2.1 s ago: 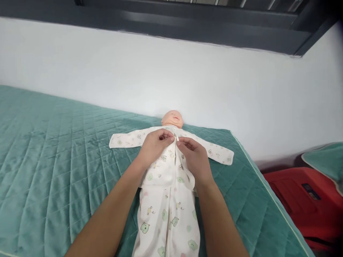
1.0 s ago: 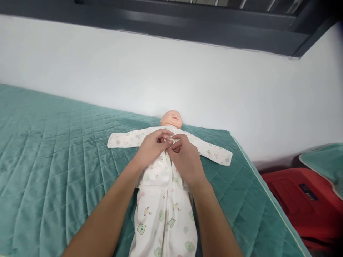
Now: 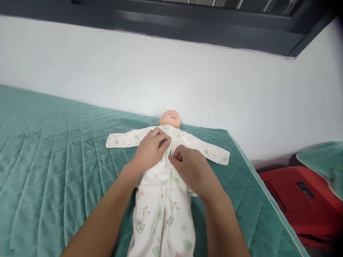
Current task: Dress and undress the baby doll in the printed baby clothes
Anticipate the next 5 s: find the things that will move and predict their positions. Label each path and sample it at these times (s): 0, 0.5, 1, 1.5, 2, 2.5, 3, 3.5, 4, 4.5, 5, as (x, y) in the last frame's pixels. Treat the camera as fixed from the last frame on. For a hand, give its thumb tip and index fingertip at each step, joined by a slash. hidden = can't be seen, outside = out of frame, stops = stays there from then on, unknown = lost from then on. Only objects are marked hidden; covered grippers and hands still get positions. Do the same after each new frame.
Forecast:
left hand: (169, 140)/(173, 142) (169, 143)/(176, 140) (169, 140)/(174, 140) (165, 138)/(171, 137) (169, 155)/(168, 158) (171, 157)/(170, 157) (171, 159)/(166, 156) (171, 158)/(168, 152) (170, 157)/(168, 152) (168, 164)/(167, 158) (148, 133)/(151, 129)
right hand: (175, 156)/(183, 163) (172, 156)/(177, 162) (172, 155)/(177, 161) (176, 158)/(178, 163) (173, 157)/(174, 163) (172, 159)/(173, 155) (170, 164)/(171, 156) (168, 165)/(168, 153) (169, 158)/(168, 153) (173, 153)/(170, 149) (186, 141)/(186, 133)

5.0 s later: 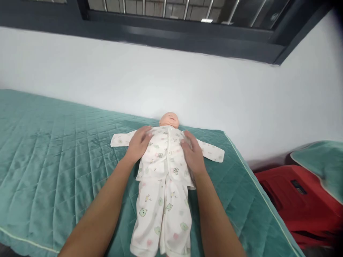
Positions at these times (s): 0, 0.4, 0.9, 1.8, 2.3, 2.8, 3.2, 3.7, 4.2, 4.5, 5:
printed baby pants: (162, 213) (162, 213) (162, 213) (162, 213) (162, 213) (162, 213) (162, 213) (162, 213) (159, 205) (159, 209) (165, 202)
left hand: (150, 132)/(152, 129) (131, 146)/(130, 134) (110, 145)/(114, 135) (109, 146)/(111, 137) (138, 182)/(144, 171) (137, 181)/(144, 174) (135, 182)/(139, 180) (125, 222)/(133, 215) (126, 256)/outside outside (157, 256)/(166, 250)
right hand: (184, 140)/(184, 132) (192, 153)/(193, 142) (215, 157)/(217, 150) (206, 164)/(204, 157) (177, 180)/(174, 179) (168, 182)/(163, 175) (165, 182)/(160, 180) (172, 240)/(163, 233) outside outside outside/(183, 251)

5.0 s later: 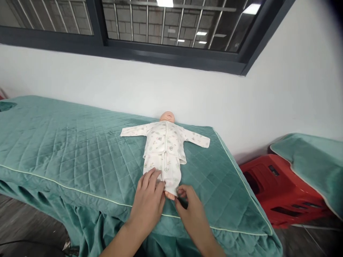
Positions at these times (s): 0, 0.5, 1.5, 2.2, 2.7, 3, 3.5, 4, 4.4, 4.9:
crumpled printed baby garment: hidden hidden hidden hidden hidden hidden (205, 166) (222, 166) (229, 168) (229, 168)
right hand: (177, 196)/(176, 191) (179, 203)/(177, 207) unknown

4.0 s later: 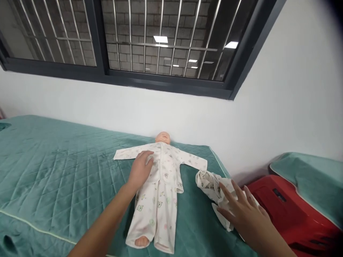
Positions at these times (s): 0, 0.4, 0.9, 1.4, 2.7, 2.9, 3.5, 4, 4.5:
printed baby shirt: (162, 161) (162, 161) (161, 161) (161, 163) (160, 163) (161, 162) (161, 162) (161, 162) (178, 162)
left hand: (152, 158)/(155, 153) (161, 144)/(165, 142) (160, 144)/(163, 143) (160, 145)/(165, 144) (161, 154)/(163, 157) (161, 160)/(163, 162) (162, 163)/(162, 164) (161, 161)/(162, 162) (148, 142)/(146, 144)
right hand: (218, 204)/(219, 184) (169, 149)/(169, 143) (166, 146)/(164, 145) (165, 147)/(162, 144) (165, 158)/(167, 148) (163, 162)/(166, 147) (163, 161)/(164, 148) (165, 158)/(165, 158) (185, 151)/(182, 151)

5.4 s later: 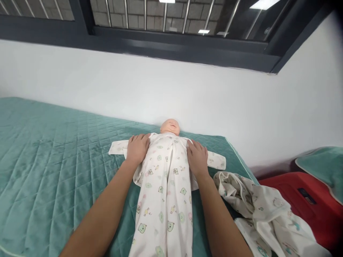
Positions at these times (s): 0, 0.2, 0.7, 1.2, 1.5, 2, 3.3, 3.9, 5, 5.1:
printed baby shirt: (140, 168) (139, 163) (138, 161) (140, 162) (143, 160) (143, 160) (199, 160) stops
baby doll: (170, 128) (170, 128) (170, 128) (171, 127) (175, 126) (176, 128) (173, 128) (166, 126) (161, 122) (160, 121)
left hand: (149, 139)/(150, 134) (139, 138)/(143, 134) (137, 138)/(139, 135) (135, 137)/(139, 135) (129, 142)/(135, 134) (131, 141)/(132, 130) (194, 148)/(191, 147) (188, 146)/(189, 142) (186, 140)/(188, 136) (185, 139)/(187, 135)
right hand: (189, 146)/(186, 140) (197, 147)/(191, 142) (149, 138)/(146, 138) (140, 146)/(140, 139) (147, 141)/(143, 137) (145, 140)/(142, 137) (202, 147)/(200, 146) (207, 149)/(203, 148) (208, 147)/(208, 147) (209, 146)/(209, 147)

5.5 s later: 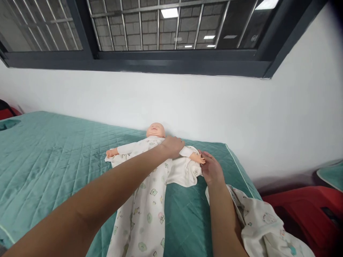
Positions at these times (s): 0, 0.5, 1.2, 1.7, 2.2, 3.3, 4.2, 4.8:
printed baby shirt: (185, 170) (121, 163) stops
printed baby pants: (144, 206) (144, 206) (142, 187) (138, 194) (141, 197) (139, 211) (137, 219) (137, 215)
left hand: (179, 152)/(180, 147) (163, 144)/(165, 139) (148, 144)/(150, 138) (141, 152)/(145, 152) (152, 152)/(151, 145) (134, 167)/(132, 173) (138, 175)/(137, 172) (134, 190)/(134, 184)
right hand: (201, 155)/(203, 153) (205, 153)/(206, 150) (163, 154)/(169, 143) (159, 158)/(164, 144) (156, 160)/(158, 146) (160, 165)/(159, 166) (156, 182)/(163, 181) (154, 179)/(161, 182)

